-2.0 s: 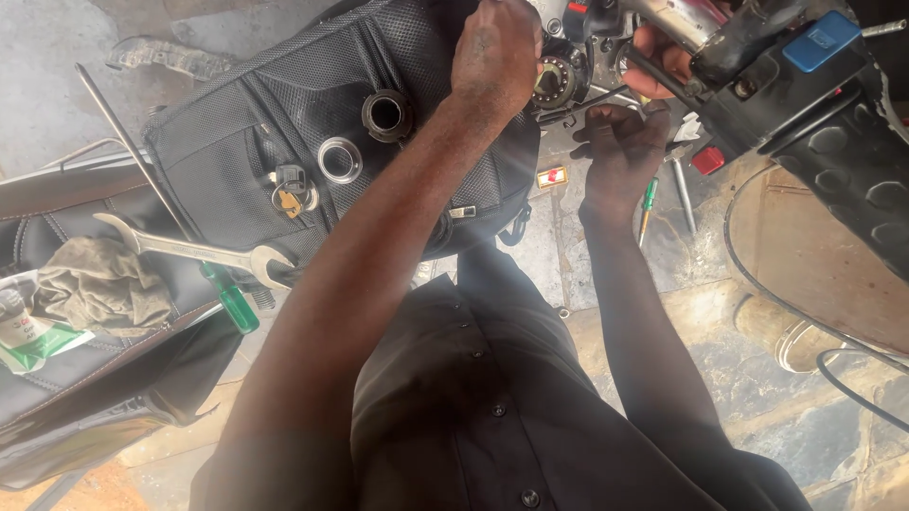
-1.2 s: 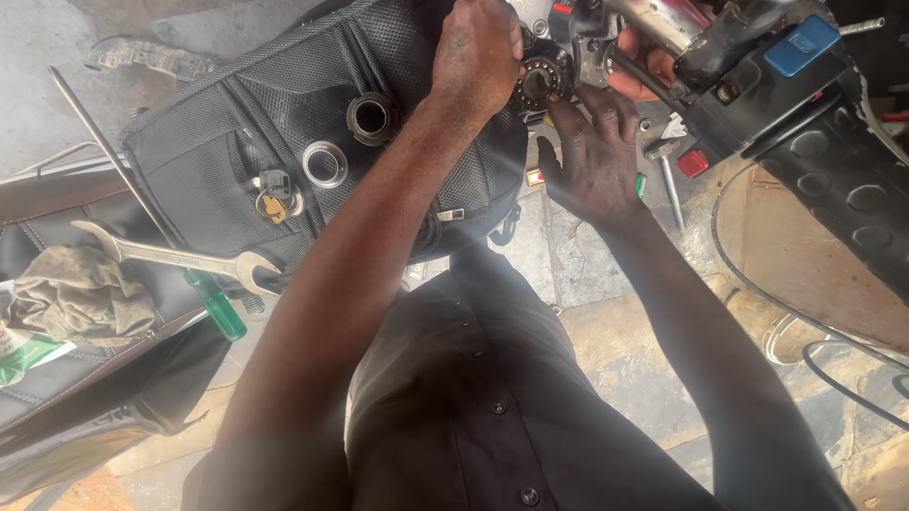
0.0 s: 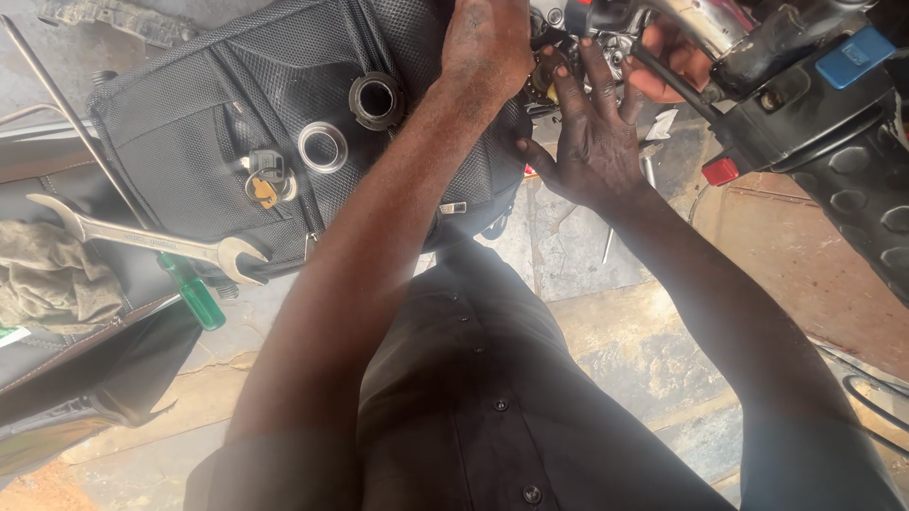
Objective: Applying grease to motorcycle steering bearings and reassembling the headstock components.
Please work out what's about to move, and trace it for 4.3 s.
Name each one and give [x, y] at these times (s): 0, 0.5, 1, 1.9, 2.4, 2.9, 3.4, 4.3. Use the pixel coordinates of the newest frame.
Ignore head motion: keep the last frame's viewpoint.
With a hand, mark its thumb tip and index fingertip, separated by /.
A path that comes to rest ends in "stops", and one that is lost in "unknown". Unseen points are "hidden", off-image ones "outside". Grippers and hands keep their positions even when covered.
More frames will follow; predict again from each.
left hand: [527, 48]/[510, 27] [379, 7]/[356, 43] [165, 324]/[139, 319] [229, 364]/[210, 360] [237, 366]/[217, 359] [242, 368]/[224, 361] stops
right hand: [519, 142]/[566, 72] [532, 152]/[569, 73] [556, 139]/[579, 71] [560, 128]/[572, 57] [570, 123]/[544, 49] [599, 122]/[552, 70] [593, 106]/[562, 36] [583, 104]/[531, 58]

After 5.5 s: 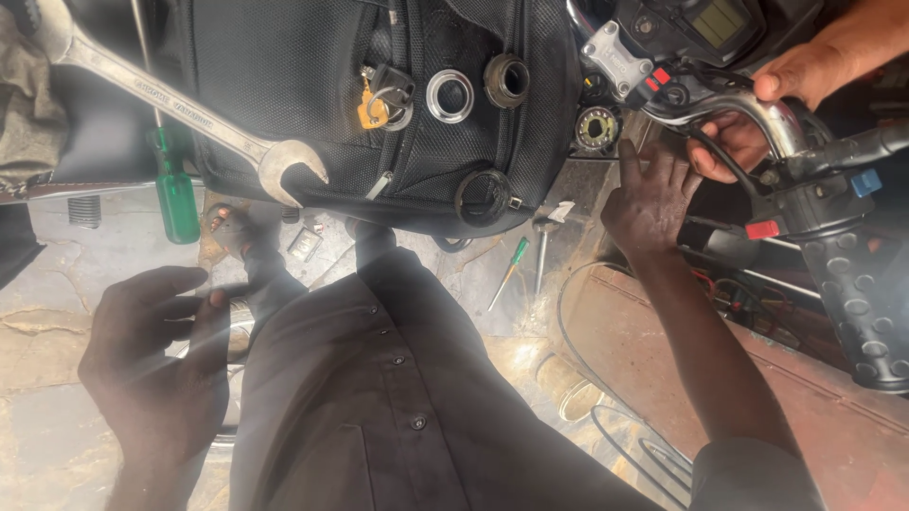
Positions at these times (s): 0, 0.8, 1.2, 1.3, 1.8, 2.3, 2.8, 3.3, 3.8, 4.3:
green and white grease pouch: hidden outside outside outside [151, 210] [375, 274] [393, 260] [405, 250] [304, 224] [253, 237]
small white screw cap: hidden outside outside outside [219, 144] [426, 263] [451, 304] [453, 314] hidden hidden
left hand: [220, 293]/[194, 278] [103, 233]/[69, 215] outside outside [71, 209]/[20, 135] [361, 299]/[391, 254] [366, 278]/[410, 226] [382, 265]/[390, 237] [291, 228]/[301, 198] [273, 243]/[247, 221]
right hand: [630, 179]/[631, 140] [627, 188]/[630, 128] [602, 209]/[623, 178] [587, 228]/[624, 190] [476, 279]/[551, 227] [415, 278]/[446, 196] [469, 295]/[463, 238] [478, 304]/[459, 237] [584, 174]/[630, 117] [586, 149]/[588, 80]

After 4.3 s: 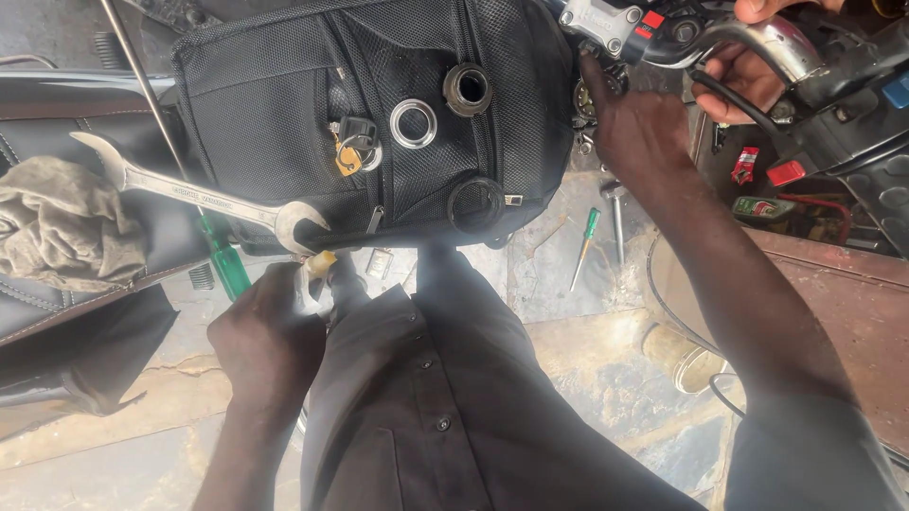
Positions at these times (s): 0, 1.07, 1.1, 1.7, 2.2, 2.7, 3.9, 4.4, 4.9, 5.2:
green and white grease pouch: [308, 285] [312, 309] [312, 309] [320, 311] [325, 315] [331, 315] [344, 315] [344, 314] [352, 315] [357, 313]
small white screw cap: hidden hidden hidden hidden hidden hidden hidden [614, 169] [628, 181] [605, 175]
left hand: [325, 286]/[300, 274] [300, 319]/[303, 293] [298, 322]/[303, 293] [303, 325]/[313, 294] [310, 325]/[320, 296] [316, 326]/[327, 298] [324, 329]/[338, 282] [329, 334]/[340, 285] [333, 331]/[349, 285] [336, 327]/[350, 290]
right hand: [618, 116]/[601, 45] [584, 174]/[602, 94] [586, 171]/[605, 96] [577, 143]/[610, 86] [599, 155]/[609, 94] [642, 150]/[616, 93] [599, 157]/[588, 100] [595, 162]/[600, 126] [638, 158]/[621, 110] [605, 164]/[617, 95]

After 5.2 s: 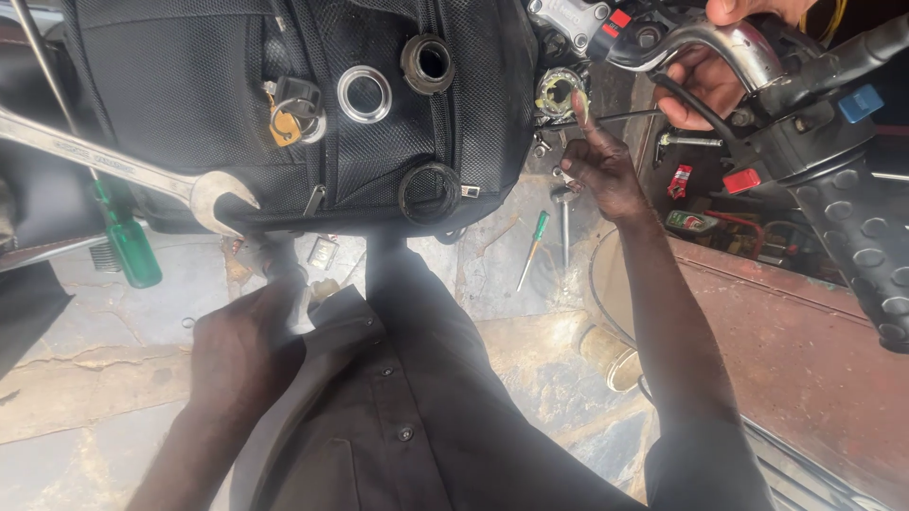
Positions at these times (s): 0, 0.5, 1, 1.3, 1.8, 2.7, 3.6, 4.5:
green and white grease pouch: [303, 309] [309, 312] [303, 312] [313, 311] [309, 308] [305, 313] [310, 312] [388, 311]
small white screw cap: [565, 175] [593, 178] [602, 156] [600, 157] [581, 171] hidden hidden hidden
left hand: [279, 324]/[295, 284] [286, 325]/[293, 296] [280, 332]/[293, 290] [285, 321]/[298, 285] [284, 322]/[299, 295] [284, 335]/[293, 305] [288, 337]/[301, 301] [412, 339]/[390, 276]
right hand: [566, 164]/[581, 96] [580, 165]/[572, 131] [598, 146]/[549, 139] [593, 145]/[549, 140] [580, 171]/[568, 134] [593, 166]/[575, 124] [603, 131]/[583, 70] [473, 333]/[451, 252]

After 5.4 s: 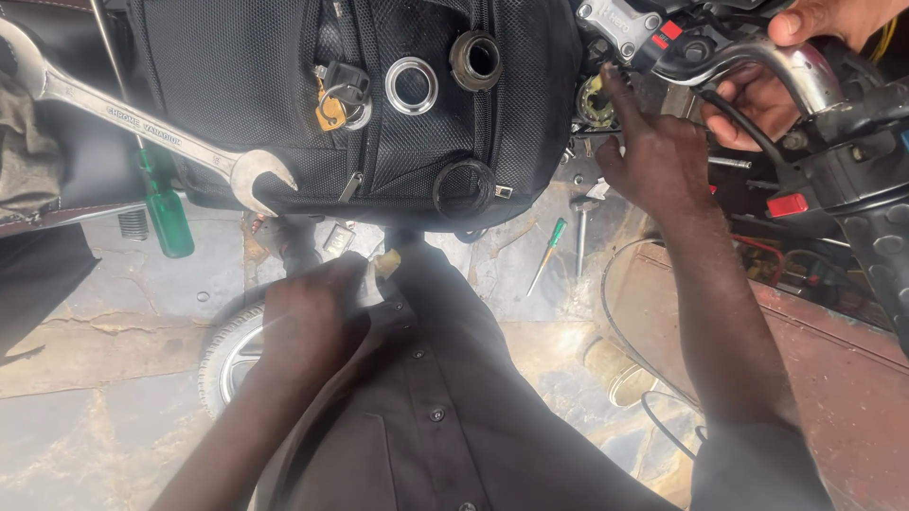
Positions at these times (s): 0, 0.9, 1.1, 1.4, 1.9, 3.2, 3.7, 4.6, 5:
green and white grease pouch: [369, 284] [359, 287] [355, 288] [376, 281] [428, 283] [369, 291] stops
left hand: [357, 304]/[352, 282] [336, 308]/[340, 283] [344, 309]/[341, 278] [399, 318]/[381, 238] [413, 301]/[433, 257] [344, 316]/[358, 281] stops
right hand: [609, 140]/[616, 62] [621, 126]/[599, 54] [613, 132]/[604, 44] [592, 176]/[614, 84] [503, 324]/[500, 219] [594, 170]/[612, 115] [597, 146]/[605, 90] [594, 174]/[587, 115] [595, 188]/[585, 135]

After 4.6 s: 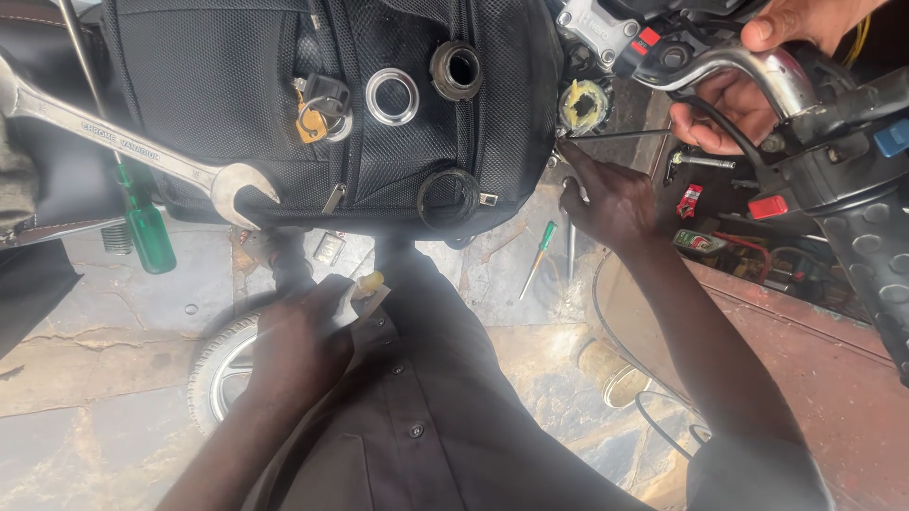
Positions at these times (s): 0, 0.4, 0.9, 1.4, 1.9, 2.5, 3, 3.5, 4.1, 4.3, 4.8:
green and white grease pouch: [357, 302] [354, 302] [362, 298] [371, 297] [373, 293] [373, 292] [360, 292] [363, 287] [367, 288] [363, 287] [370, 290]
left hand: [335, 328]/[342, 285] [335, 322]/[343, 287] [344, 325]/[351, 282] [349, 320]/[361, 279] [350, 318]/[361, 280] [350, 318]/[363, 277] [340, 317]/[348, 273] [346, 314]/[345, 267] [349, 310]/[356, 275] stops
right hand: [579, 178]/[569, 121] [580, 192]/[569, 140] [606, 170]/[623, 111] [585, 178]/[600, 111] [588, 190]/[615, 138] [587, 161]/[610, 92] [598, 151]/[593, 79] [604, 169]/[585, 99] [591, 190]/[615, 132] [587, 196]/[601, 138] [582, 185]/[596, 123]

